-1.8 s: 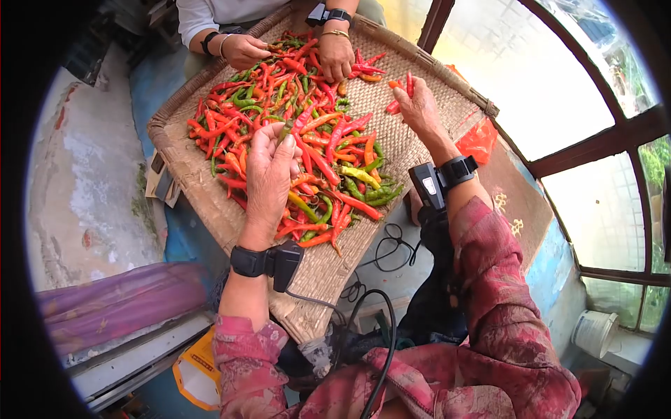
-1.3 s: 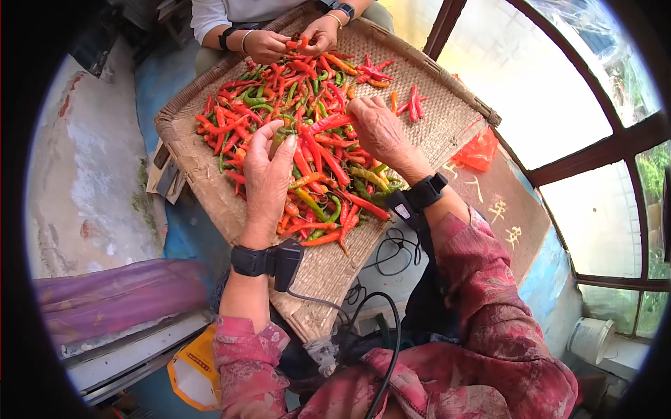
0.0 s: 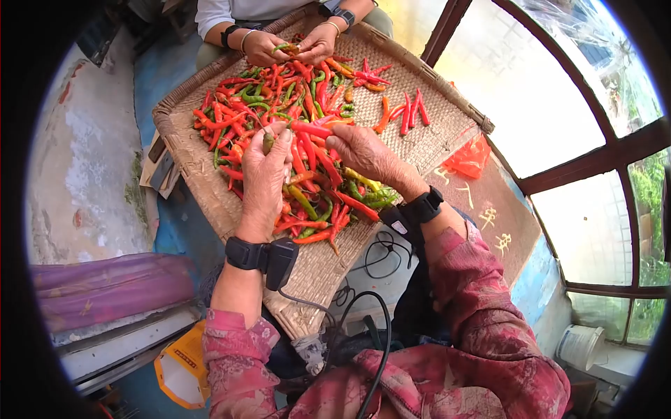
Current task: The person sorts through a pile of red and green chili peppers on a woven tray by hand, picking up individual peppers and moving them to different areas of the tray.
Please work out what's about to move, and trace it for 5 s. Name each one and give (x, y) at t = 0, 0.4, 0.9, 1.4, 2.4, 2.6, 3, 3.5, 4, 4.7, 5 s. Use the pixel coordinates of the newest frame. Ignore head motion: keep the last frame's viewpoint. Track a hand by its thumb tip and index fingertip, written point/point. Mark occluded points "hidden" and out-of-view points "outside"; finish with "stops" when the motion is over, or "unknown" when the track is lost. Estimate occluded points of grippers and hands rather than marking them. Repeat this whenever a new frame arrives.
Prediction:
small dark green pepper piece: (268, 140) (269, 148) (267, 152) (291, 148) hidden hidden hidden hidden hidden hidden hidden
thick red chili: (311, 130) (380, 102) (380, 102) (380, 102) hidden hidden hidden hidden hidden hidden hidden
long red chili: hidden hidden (326, 111) (295, 127) (354, 82) hidden hidden hidden hidden hidden hidden
orange-red chili: hidden hidden hidden hidden (351, 109) (343, 106) (330, 100) (382, 103) hidden hidden hidden
left hand: (286, 132)/(288, 127) (289, 137)/(294, 136) (283, 141)/(292, 142) (315, 134)/(317, 146) (275, 135)/(277, 134) (278, 138)/(282, 134) (276, 139)/(280, 135) (287, 135)/(291, 132) (281, 134)/(284, 130) (273, 136)/(276, 131) (284, 135)/(286, 129)
right hand: (331, 140)/(337, 138) (330, 129)/(323, 110) (338, 116)/(345, 119) (313, 146)/(310, 168) (368, 101)/(368, 111) (347, 132)/(351, 119) (346, 98)/(348, 102) (323, 157)/(344, 160) (367, 95)/(372, 96) (319, 147)/(322, 137) (308, 181)/(311, 146)

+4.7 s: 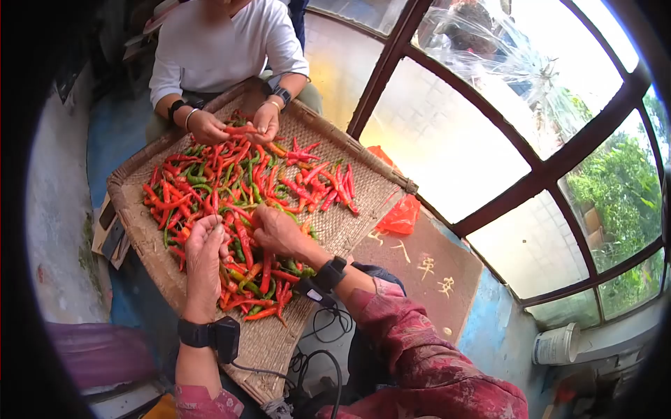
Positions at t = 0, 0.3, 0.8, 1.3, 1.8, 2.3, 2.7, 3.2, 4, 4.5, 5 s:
handful of red and orange chilies: hidden hidden (239, 231) (258, 200) (267, 202) (277, 203) (295, 191) (308, 185) hidden hidden hidden
pair of red chilies: hidden hidden hidden hidden hidden hidden hidden hidden (245, 239) (278, 187) hidden
left hand: (219, 225)/(221, 218) (228, 223)/(229, 217) (219, 222)/(222, 217) (250, 221)/(243, 211) (250, 225)/(246, 219) (239, 221)/(233, 219) (222, 217)/(217, 208) (234, 217)/(240, 213) (242, 222)/(243, 222) (194, 209)/(198, 208) (224, 214)/(228, 212)
right hand: (258, 230)/(261, 220) (251, 261)/(252, 229) (238, 245)/(242, 226) (249, 206)/(245, 203) (253, 207)/(255, 207) (261, 210)/(264, 207) (305, 172)/(304, 176) (304, 172)/(308, 174) (235, 253)/(242, 260) (285, 200)/(296, 205) (270, 231)/(285, 230)

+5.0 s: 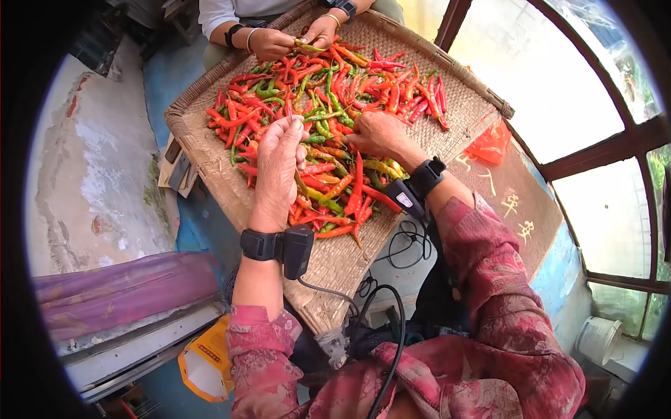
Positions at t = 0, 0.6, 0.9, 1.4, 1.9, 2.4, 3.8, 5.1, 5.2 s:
small bunch of red chilies: hidden (371, 87) (397, 75) hidden hidden hidden hidden hidden hidden
curved green chili: hidden hidden hidden hidden (350, 89) (332, 103) (266, 132) hidden hidden
left hand: (295, 119)/(300, 118) (284, 124)/(292, 122) (285, 125)/(294, 121) (290, 133)/(296, 130) (276, 135)/(284, 134) (320, 133)/(301, 117) (277, 132)/(290, 133) (279, 130)/(299, 134) (270, 128)/(291, 131)
right hand: (351, 141)/(368, 141) (374, 68)/(371, 78) (401, 67)/(406, 66) (332, 122)/(344, 110) (347, 78)/(350, 82) (329, 108)/(328, 100) (348, 124)/(352, 115) (359, 82)/(355, 97) (322, 128)/(338, 113)

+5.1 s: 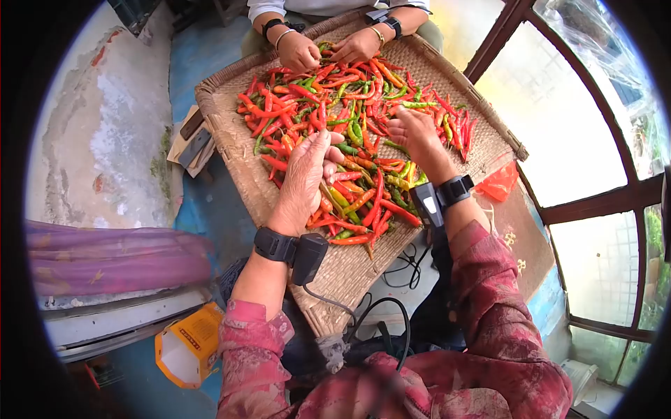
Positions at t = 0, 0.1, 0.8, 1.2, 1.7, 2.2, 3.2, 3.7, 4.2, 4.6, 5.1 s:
handful of green chilies: hidden (356, 129) (408, 116) (408, 135) hidden hidden hidden hidden hidden hidden hidden
yellow-green chili bunch: (403, 185) (403, 185) (403, 185) (403, 185) (403, 185) (403, 185) (403, 185) (403, 185) (397, 172) (435, 97) (444, 96)
left hand: (324, 131)/(340, 139) (315, 128)/(333, 135) (319, 126)/(336, 132) (340, 124)/(355, 132) (321, 128)/(339, 135) (321, 130)/(340, 137) (328, 128)/(345, 136) (332, 124)/(350, 135) (348, 129)/(365, 141) (347, 127)/(365, 141) (330, 125)/(352, 137)
right hand: (401, 102)/(392, 116) (354, 138)/(371, 127) (413, 108)/(411, 89) (414, 115)/(415, 102) (421, 108)/(420, 102) (407, 142)/(408, 139) (424, 161)/(437, 159) (429, 124)/(436, 118) (409, 195)/(414, 180) (422, 110)/(419, 120) (435, 106)/(436, 109)

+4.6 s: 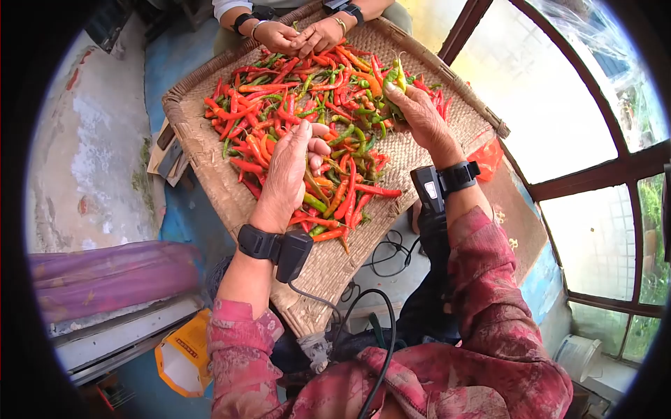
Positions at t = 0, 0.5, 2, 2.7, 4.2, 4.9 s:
yellow-green chili bunch: (398, 78) (409, 76) (400, 117) stops
long orange chili: hidden hidden (314, 156) (319, 129) hidden hidden
left hand: (303, 121)/(325, 132) (285, 121)/(311, 129) (309, 117)/(317, 125) (240, 106)/(257, 106) (233, 120)/(248, 118) (246, 119)/(266, 120)
right hand: (385, 93)/(384, 104) (400, 87)/(404, 91) (323, 158)/(322, 167) (337, 146)/(338, 140) (321, 117)/(299, 95) (341, 103)/(345, 101)

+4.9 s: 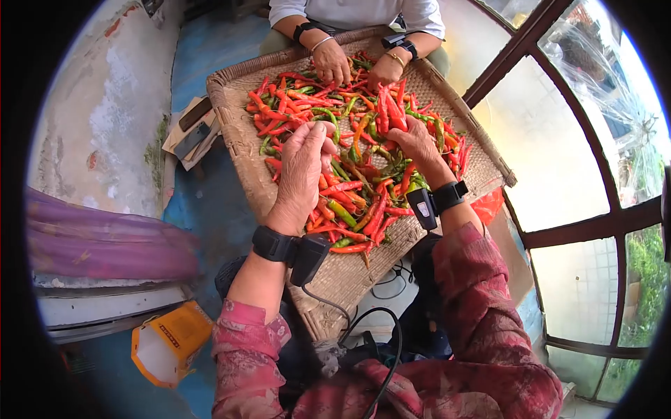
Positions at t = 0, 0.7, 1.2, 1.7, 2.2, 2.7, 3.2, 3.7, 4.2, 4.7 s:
bunch of long red chilies: (390, 109) (362, 162) (363, 150) (343, 175) (339, 172) (359, 190) (349, 194) (353, 184) (347, 189) (338, 184)
long green chili: hidden (373, 165) (374, 173) (373, 169) (399, 146) hidden hidden hidden hidden hidden
curved orange chili: hidden hidden hidden hidden hidden (374, 160) (381, 148) hidden hidden hidden
left hand: (317, 123)/(333, 130) (368, 132)/(374, 139) (379, 141)/(374, 142) (353, 134)/(353, 142) (334, 127)/(342, 137) (376, 150)/(382, 154) (358, 151)/(361, 151) (342, 136)/(356, 139) (350, 140)/(345, 123) (320, 131)/(333, 135)
right hand: (389, 132)/(391, 130) (365, 183)/(374, 155) (385, 174)/(389, 186) (416, 147)/(432, 131) (401, 158)/(404, 159) (375, 172)/(378, 177) (388, 163)/(392, 166) (357, 169)/(355, 170) (353, 179)/(357, 187) (380, 155)/(389, 139)

